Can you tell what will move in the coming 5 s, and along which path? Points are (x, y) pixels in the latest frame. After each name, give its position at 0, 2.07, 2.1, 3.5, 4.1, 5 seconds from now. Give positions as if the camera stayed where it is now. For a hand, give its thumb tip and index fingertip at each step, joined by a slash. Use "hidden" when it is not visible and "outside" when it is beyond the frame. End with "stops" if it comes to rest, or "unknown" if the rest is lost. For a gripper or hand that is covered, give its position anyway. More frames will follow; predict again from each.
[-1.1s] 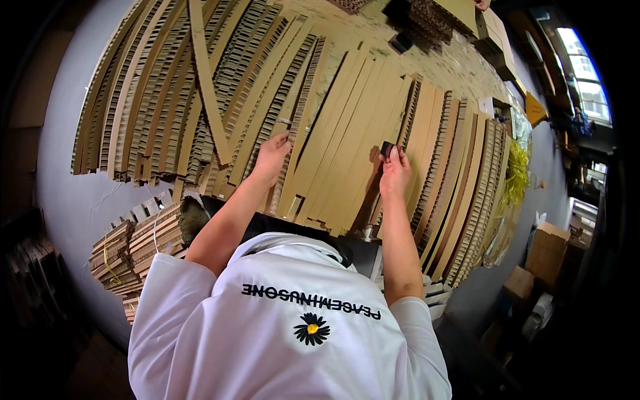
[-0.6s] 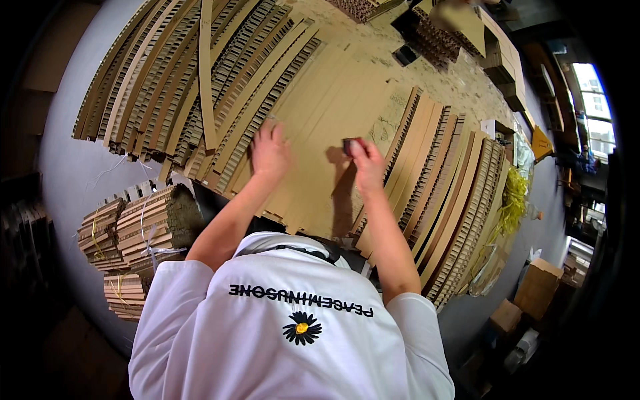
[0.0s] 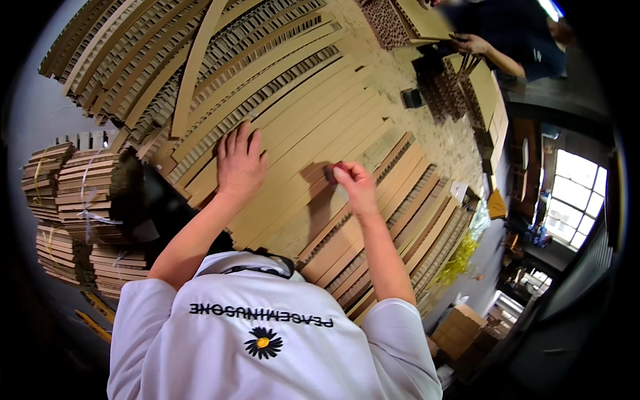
red and black hand stamp: (330, 173) (297, 120) (297, 120) (295, 119) (310, 128) (309, 128)
left hand: (264, 155)/(258, 130) (275, 166)/(260, 135) (275, 167)/(260, 135) (270, 167)/(271, 137) (259, 163)/(269, 138) (263, 160)/(261, 134)
right hand: (343, 166)/(341, 162) (302, 123)/(298, 115) (302, 123)/(298, 114) (306, 118)/(297, 110) (315, 132)/(309, 123) (318, 129)/(306, 122)

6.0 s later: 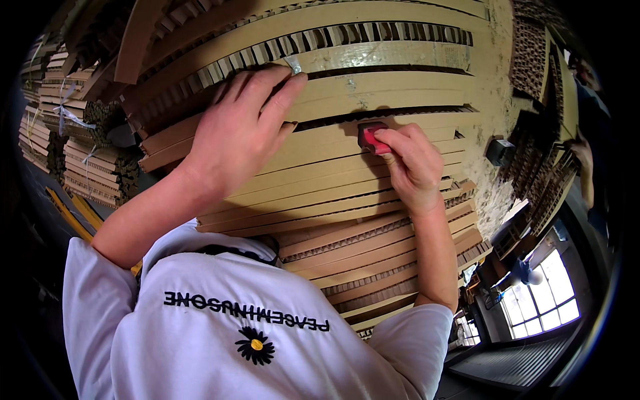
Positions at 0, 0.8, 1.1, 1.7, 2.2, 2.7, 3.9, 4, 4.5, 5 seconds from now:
red and black hand stamp: (373, 138) (367, 130) (367, 131) (417, 122) (390, 143) (367, 146) (359, 149) (377, 140) (370, 163) (368, 162)
bunch of honeycomb cardboard strips: (318, 98) (314, 101) (310, 102) (310, 98) (308, 37) (247, 33) hidden hidden hidden hidden
honeycomb cardboard strip: (325, 135) (325, 135) (325, 135) (325, 135) (325, 135) (315, 154) (277, 30) (277, 30) hidden hidden
honeycomb cardboard strip: hidden hidden hidden (321, 183) (321, 183) (321, 183) (321, 160) (330, 159) (197, 33) (185, 45)
honeycomb cardboard strip: hidden hidden hidden hidden (336, 227) (336, 227) (336, 227) (336, 227) (336, 227) (329, 189)
left hand: (279, 127)/(298, 83) (279, 144)/(298, 92) (275, 152)/(294, 92) (272, 139)/(292, 85) (278, 90)/(313, 15) (292, 161)/(296, 135) (292, 166)/(304, 144) (285, 160)/(304, 140) (283, 142)/(290, 136) (290, 163)/(290, 158)
right hand: (374, 144)/(378, 130) (374, 137)/(374, 125) (375, 138)/(373, 127) (417, 130)/(417, 125) (389, 149)/(397, 139) (373, 154)/(376, 144) (373, 152)/(373, 146) (389, 148)/(396, 141) (374, 169)/(377, 161) (373, 168)/(377, 162)

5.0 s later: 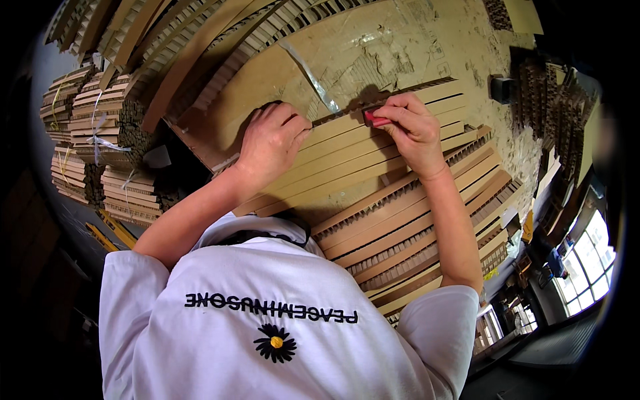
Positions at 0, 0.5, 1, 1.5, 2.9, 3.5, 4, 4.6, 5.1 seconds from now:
red and black hand stamp: (373, 117) (372, 113) (373, 121) (402, 128) (377, 120) (379, 128) (405, 135) (354, 119) (343, 112)
honeycomb cardboard strip: (332, 128) (332, 129) (338, 133) (215, 6) hidden hidden hidden hidden hidden
honeycomb cardboard strip: (337, 142) (337, 142) (337, 142) (337, 142) (329, 136) (332, 141) (222, 32) hidden hidden
honeycomb cardboard strip: hidden hidden (337, 157) (337, 157) (337, 157) (337, 157) (337, 157) (302, 113) (294, 120)
pair of honeycomb cardboard strips: hidden hidden (342, 174) (342, 174) (342, 174) (342, 174) (342, 174) (307, 133) (301, 140)
left hand: (305, 132)/(304, 128) (309, 131)/(306, 126) (313, 133)/(310, 129) outside (303, 139)/(298, 137) (306, 142)/(301, 141) (289, 125)/(276, 89) (265, 160)/(267, 119) (277, 162)/(272, 120)
right hand: (380, 123)/(380, 113) (379, 117)/(376, 110) (378, 121)/(378, 116) (403, 133)/(405, 125) (380, 123)/(379, 118) (387, 128)/(387, 122) (407, 141)/(411, 134) (362, 126)/(364, 117) (349, 116)/(347, 106)

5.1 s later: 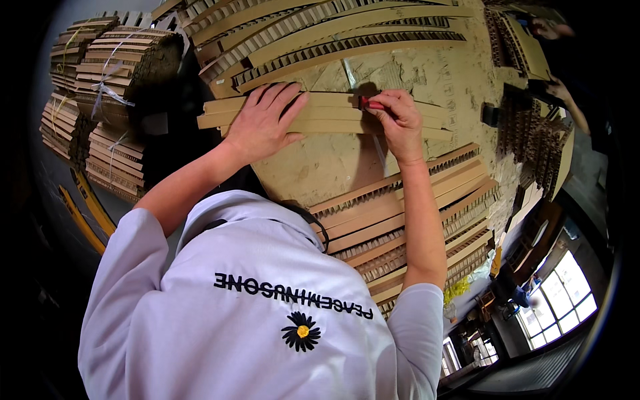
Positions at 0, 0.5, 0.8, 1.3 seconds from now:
red and black hand stamp: (368, 103) (366, 103) (365, 103) (411, 102)
honeycomb cardboard strip: (325, 100) (325, 100) (328, 100) (345, 96)
left hand: (296, 137)/(306, 95) (294, 137)/(306, 95) (302, 114)/(309, 89) (321, 89)/(319, 84)
right hand: (372, 108)/(373, 99) (370, 106)/(371, 99) (366, 106)/(369, 100) (400, 113)/(407, 105)

